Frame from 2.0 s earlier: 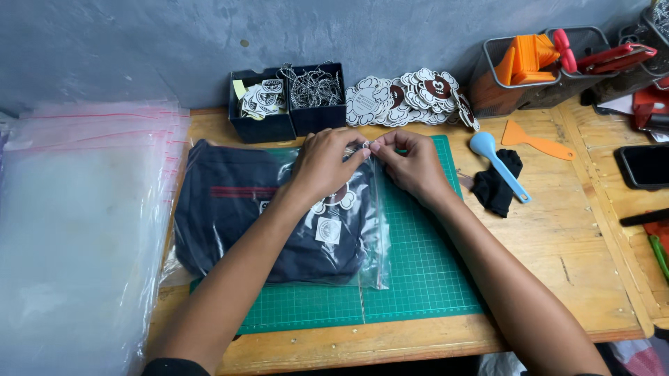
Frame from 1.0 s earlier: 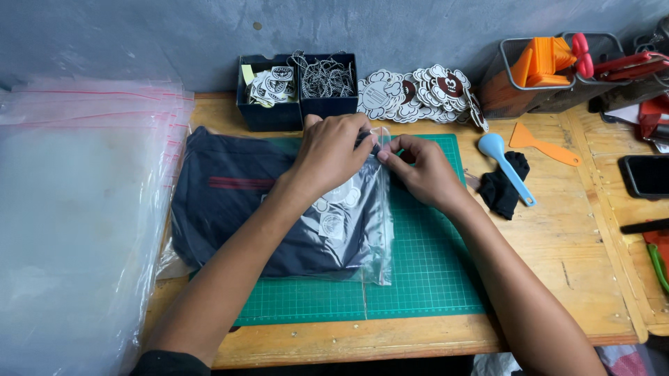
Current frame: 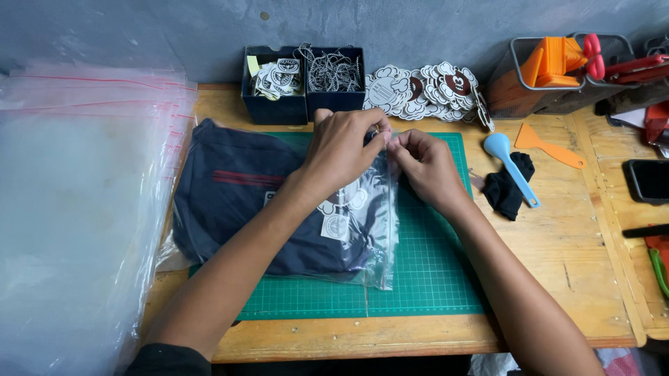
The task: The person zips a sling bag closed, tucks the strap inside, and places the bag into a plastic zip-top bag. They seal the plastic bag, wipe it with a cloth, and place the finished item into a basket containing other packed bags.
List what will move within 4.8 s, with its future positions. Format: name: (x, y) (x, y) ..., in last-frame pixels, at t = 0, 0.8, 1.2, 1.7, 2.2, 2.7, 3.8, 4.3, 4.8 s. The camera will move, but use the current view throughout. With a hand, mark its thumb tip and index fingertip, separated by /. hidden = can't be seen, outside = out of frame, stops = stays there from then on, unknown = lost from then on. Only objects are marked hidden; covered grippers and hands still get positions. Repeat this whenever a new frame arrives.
navy sling bag in clear zip-top bag: (284, 203) (280, 201) (279, 202) (280, 202) (310, 215) (311, 209) (315, 208) (312, 211) (309, 217)
left hand: (381, 137)/(382, 143) (376, 124)/(377, 130) (377, 122)/(379, 128) (376, 116)/(376, 119) (381, 184)/(367, 147) (323, 219)/(311, 167) (413, 149)/(412, 131) (412, 146)/(404, 144) (409, 148)/(409, 150)
right hand: (391, 147)/(387, 153) (387, 180)/(384, 186) (390, 216)/(388, 221) (393, 249)/(395, 255) (425, 224)/(463, 248) (327, 226)/(321, 169) (414, 168)/(419, 158) (410, 166)/(414, 163) (409, 160)/(409, 162)

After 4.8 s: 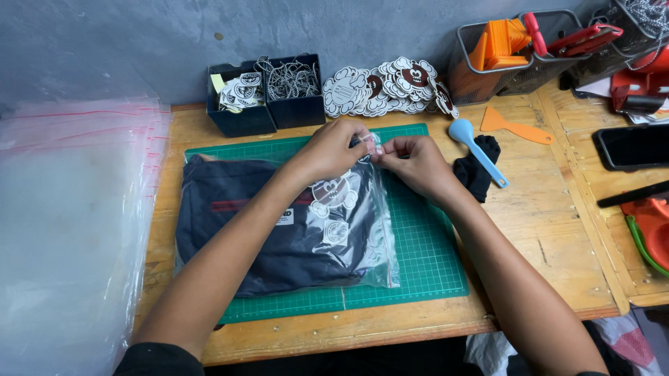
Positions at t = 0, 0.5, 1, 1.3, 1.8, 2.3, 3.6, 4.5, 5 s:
left hand: (369, 145)/(371, 147) (373, 150)/(374, 147) (374, 142)/(375, 143) (376, 144)/(377, 147) (372, 133)/(374, 136) (368, 130)/(370, 132) (375, 139)/(377, 140) (363, 121)/(365, 126) (353, 108)/(356, 114)
right hand: (374, 156)/(376, 158) (378, 155)/(378, 160) (378, 150)/(379, 158) (379, 157)/(384, 163) (376, 167)/(381, 171) (376, 166)/(380, 172) (376, 163)/(379, 167) (376, 174)/(377, 178) (371, 183)/(369, 188)

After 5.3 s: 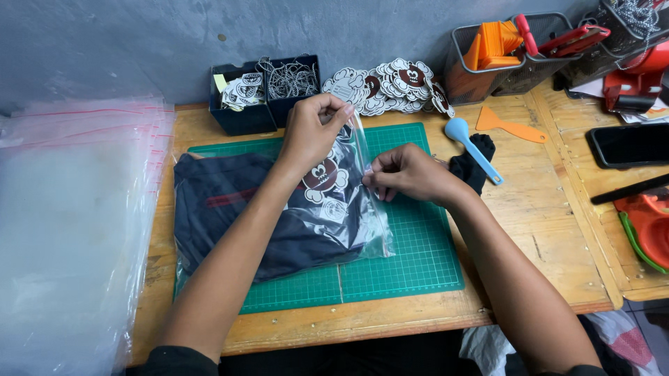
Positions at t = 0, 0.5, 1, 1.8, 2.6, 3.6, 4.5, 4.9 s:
left hand: (352, 108)/(354, 111) (344, 103)/(346, 106) (355, 157)/(361, 130) (364, 172)/(365, 162) (382, 178)/(372, 179) (388, 179)/(392, 169) (320, 251)/(295, 179) (321, 253)/(296, 180)
right hand: (370, 180)/(369, 186) (370, 189)/(372, 194) (372, 192)/(371, 200) (374, 181)/(378, 192) (387, 207)/(390, 215) (397, 246)/(414, 270) (306, 245)/(294, 188) (306, 245)/(295, 189)

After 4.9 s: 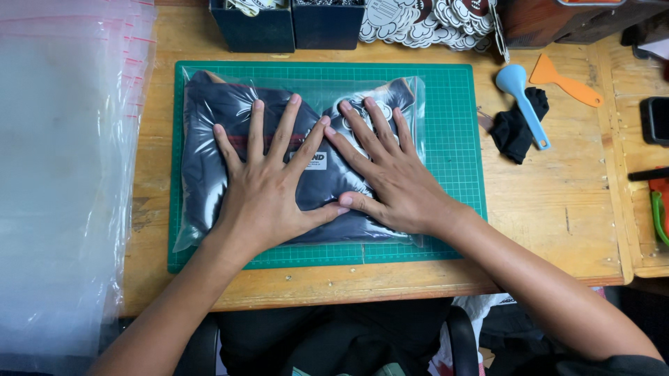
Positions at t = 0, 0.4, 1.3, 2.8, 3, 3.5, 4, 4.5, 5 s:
left hand: (347, 208)/(326, 118) (348, 207)/(324, 117) (320, 209)/(277, 96) (312, 209)/(287, 107) (354, 214)/(355, 153) (402, 240)/(420, 211) (404, 239)/(422, 207) (390, 191)/(395, 154) (322, 149)/(317, 100)
right hand: (337, 201)/(326, 130) (335, 194)/(324, 130) (316, 211)/(302, 108) (327, 192)/(319, 113) (405, 158)/(407, 154) (417, 225)/(421, 192) (414, 238)/(419, 189) (419, 237)/(413, 196) (340, 141)/(335, 92)

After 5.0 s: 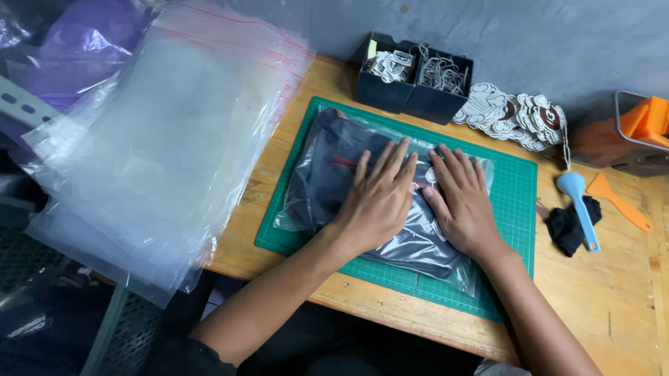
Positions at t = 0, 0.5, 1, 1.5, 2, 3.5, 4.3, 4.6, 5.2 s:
navy sling bag in clear zip-top bag: (385, 196) (392, 201) (408, 189) (420, 198) (409, 206) (437, 203) (437, 203) (423, 204) (399, 214)
black cloth: (570, 226) (570, 226) (570, 226) (570, 226) (573, 231) (548, 178) (447, 206) (382, 193) (346, 164)
left hand: (411, 190)/(417, 154) (351, 157)/(326, 113) (332, 110)/(312, 140) (346, 120)/(333, 125) (343, 140)/(333, 126) (418, 162)/(422, 151) (437, 189)/(429, 179) (415, 241)/(402, 184) (397, 213)/(368, 155)
right hand: (423, 190)/(430, 153) (442, 196)/(453, 159) (478, 183)/(526, 143) (493, 190)/(503, 212) (560, 218)/(573, 211) (582, 188)/(596, 169) (500, 207)/(495, 190) (463, 194)/(461, 178) (412, 214)/(417, 170)

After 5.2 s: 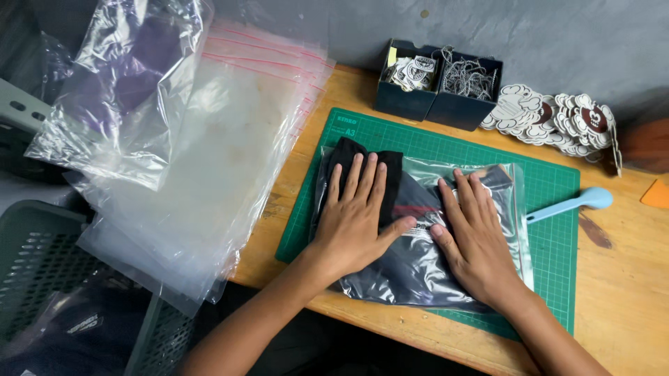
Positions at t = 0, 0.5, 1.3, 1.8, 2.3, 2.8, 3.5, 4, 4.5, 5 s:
navy sling bag in clear zip-top bag: (420, 230) (426, 238) (413, 230) (410, 225) (431, 234) (541, 209) (470, 248) (459, 240) (445, 222) (438, 224)
black cloth: (364, 180) (384, 187) (494, 276) (497, 227) (558, 290) outside (379, 226) (384, 208) (425, 165) (470, 259)
left hand: (417, 229)/(386, 168) (391, 270)/(344, 196) (456, 265)/(453, 201) (453, 264)/(446, 198) (497, 341)/(514, 274) (573, 212)/(603, 165) (375, 270)/(366, 269) (387, 278)/(374, 218) (415, 233)/(407, 174) (427, 247)/(415, 182)
right hand: (434, 229)/(439, 183) (344, 219)/(343, 176) (461, 314)/(470, 258) (459, 254)/(475, 207) (609, 282)/(578, 271) outside (363, 271)/(373, 206) (369, 260)/(384, 205) (397, 201)/(406, 162) (440, 312)/(457, 256)

